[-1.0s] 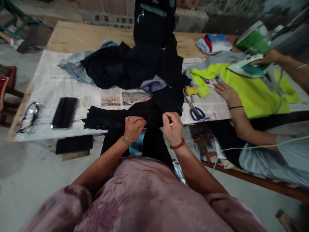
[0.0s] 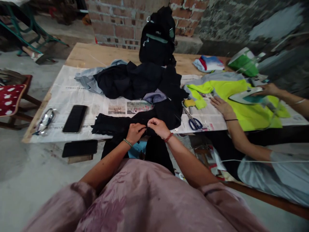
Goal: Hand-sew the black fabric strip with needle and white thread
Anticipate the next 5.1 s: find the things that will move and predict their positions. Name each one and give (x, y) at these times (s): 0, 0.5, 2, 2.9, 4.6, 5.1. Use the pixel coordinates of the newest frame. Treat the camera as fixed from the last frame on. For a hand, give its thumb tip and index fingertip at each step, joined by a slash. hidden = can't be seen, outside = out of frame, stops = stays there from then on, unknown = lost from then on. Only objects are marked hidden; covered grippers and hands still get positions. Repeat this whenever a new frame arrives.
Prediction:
needle with white thread: (147, 126) (147, 127) (154, 113) hidden (171, 100) (148, 127)
right hand: (148, 124)/(148, 125) (148, 122)/(149, 122) (153, 114)/(150, 116) (217, 105)/(211, 103) (168, 101)/(164, 100) (150, 127)/(147, 128)

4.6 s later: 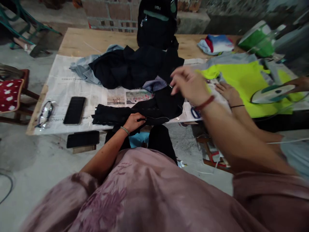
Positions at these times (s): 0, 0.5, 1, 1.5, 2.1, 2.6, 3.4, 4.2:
needle with white thread: (170, 85) (148, 116) (147, 120) stops
right hand: (167, 86)/(164, 86) (149, 116)/(147, 117) (150, 119)/(147, 121) (150, 119)/(146, 121) (145, 114)/(145, 114) (144, 114)/(146, 118) stops

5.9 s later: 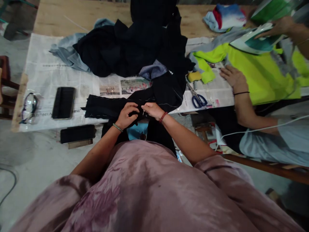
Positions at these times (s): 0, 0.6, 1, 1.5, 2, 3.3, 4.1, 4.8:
needle with white thread: (143, 111) (142, 110) (143, 113) (143, 112) (142, 113) (142, 115) (138, 113) (137, 112)
right hand: (141, 106)/(144, 110) (140, 107)/(143, 112) (141, 107)/(143, 112) (151, 101)/(149, 99) (144, 118)/(143, 117) (144, 115)/(143, 117) (140, 114)/(139, 116) (139, 113)/(138, 115)

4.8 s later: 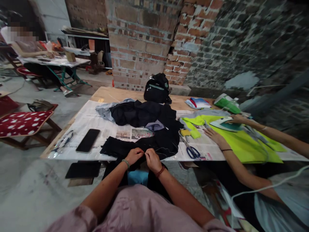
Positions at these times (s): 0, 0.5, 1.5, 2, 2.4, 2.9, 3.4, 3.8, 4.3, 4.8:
right hand: (147, 154)/(145, 156) (147, 152)/(146, 155) (148, 149)/(148, 152) (149, 149)/(149, 152) (149, 148)/(149, 151) (144, 150)/(144, 148) (147, 148)/(145, 148) (146, 147)/(144, 147) (147, 148)/(145, 148) (146, 149)/(144, 150)

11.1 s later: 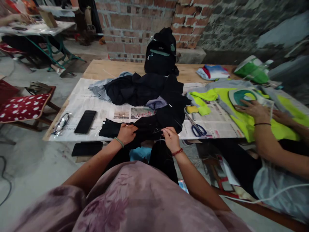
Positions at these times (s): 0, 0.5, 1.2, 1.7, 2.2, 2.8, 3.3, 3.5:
left hand: (134, 133)/(137, 131) (107, 120)/(110, 111) (146, 129)/(148, 128) (141, 135)/(142, 136) (145, 139)/(144, 137) (146, 140)/(146, 141) (146, 131)/(145, 133) (145, 129)/(145, 132)
right hand: (164, 131)/(160, 131) (164, 132)/(161, 133) (164, 137)/(161, 136) (165, 137)/(161, 136) (165, 137)/(161, 136) (165, 137)/(161, 136) (165, 133)/(162, 135) (165, 133)/(162, 134)

